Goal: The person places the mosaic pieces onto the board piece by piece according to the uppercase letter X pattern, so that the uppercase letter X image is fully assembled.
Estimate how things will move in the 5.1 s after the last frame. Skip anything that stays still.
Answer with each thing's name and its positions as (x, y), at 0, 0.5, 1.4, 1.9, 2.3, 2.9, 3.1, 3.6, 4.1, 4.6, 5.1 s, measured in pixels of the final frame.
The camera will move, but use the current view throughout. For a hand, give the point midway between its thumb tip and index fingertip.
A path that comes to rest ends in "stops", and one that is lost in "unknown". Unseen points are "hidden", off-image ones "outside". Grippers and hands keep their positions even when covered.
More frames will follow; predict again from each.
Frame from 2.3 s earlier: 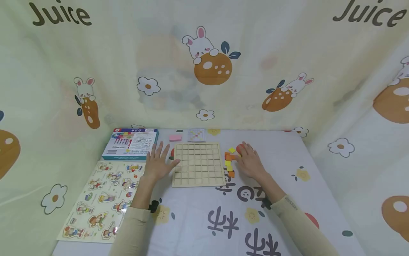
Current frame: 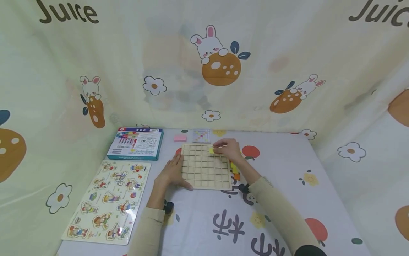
yellow square tile: (212, 150) (198, 151) (191, 152) stops
yellow square tile: (237, 152) (237, 152) (237, 152) (237, 152) (237, 152) (237, 152) (235, 152) (235, 151) (225, 149) (209, 153) (200, 156)
right hand: (220, 147) (206, 147) (200, 149) (224, 143) (246, 147) (245, 149) (244, 150) (242, 149) (234, 145) (219, 148) (208, 151)

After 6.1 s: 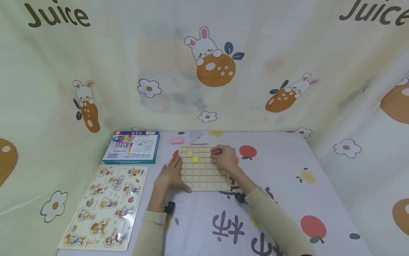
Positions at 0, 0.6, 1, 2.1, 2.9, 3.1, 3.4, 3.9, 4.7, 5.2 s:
red square tile: hidden hidden (230, 161) (230, 159) (229, 158) (224, 156) (214, 161) (205, 163) (202, 165) (202, 165)
right hand: (218, 153) (236, 160) (238, 163) (238, 158) (237, 153) (233, 152) (223, 155) (213, 157) (211, 159) (227, 155)

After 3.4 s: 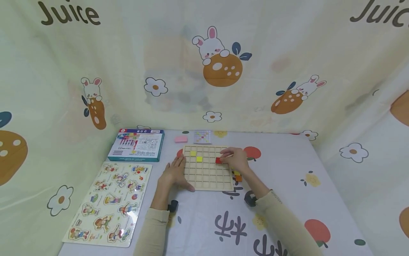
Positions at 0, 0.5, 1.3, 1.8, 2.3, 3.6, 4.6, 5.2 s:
red square tile: (218, 161) (209, 163) (206, 165) stops
yellow square tile: hidden hidden hidden hidden (233, 166) (221, 167) (212, 171) (212, 171)
right hand: (227, 155) (217, 157) (215, 159) (231, 156) (241, 164) (229, 161) (223, 165) (240, 164)

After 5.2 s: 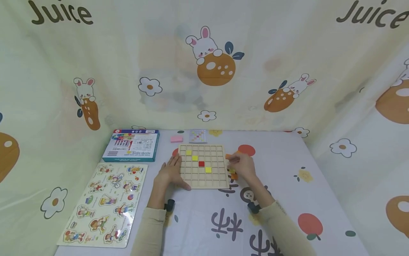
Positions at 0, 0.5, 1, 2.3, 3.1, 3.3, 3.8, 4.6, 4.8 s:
yellow square tile: (232, 171) (232, 171) (230, 170) (216, 176) stops
orange square tile: (234, 176) (234, 176) (234, 176) hidden (234, 176) (234, 176) (229, 159) (218, 155) (215, 153)
right hand: (235, 162) (238, 166) (238, 163) (224, 171) (240, 172) (239, 171) (234, 159) (226, 150) (223, 148)

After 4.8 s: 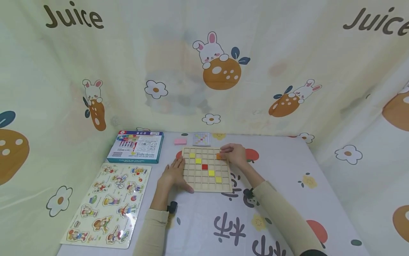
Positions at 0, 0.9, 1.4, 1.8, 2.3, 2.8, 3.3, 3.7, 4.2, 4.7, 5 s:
orange square tile: hidden hidden (232, 161) (232, 159) (229, 157) (220, 159) (213, 160) stops
right hand: (227, 151) (231, 150) (239, 156) (240, 158) (236, 154) (228, 154) (220, 155) (218, 156) (223, 154) (241, 152) (247, 154)

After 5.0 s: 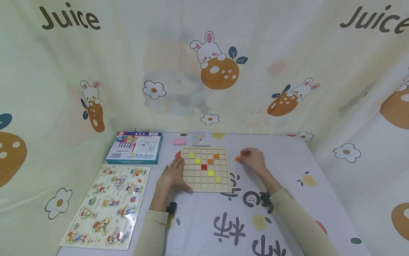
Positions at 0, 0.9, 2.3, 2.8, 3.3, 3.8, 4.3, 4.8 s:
orange square tile: (242, 156) (234, 158) (198, 171) stops
orange square tile: (238, 159) (238, 159) (238, 159) (238, 159) (238, 159) (238, 159) (237, 160) (224, 158)
right hand: (246, 153) (241, 154) (206, 164) (204, 167) (221, 157) (244, 154) (244, 154) (232, 154)

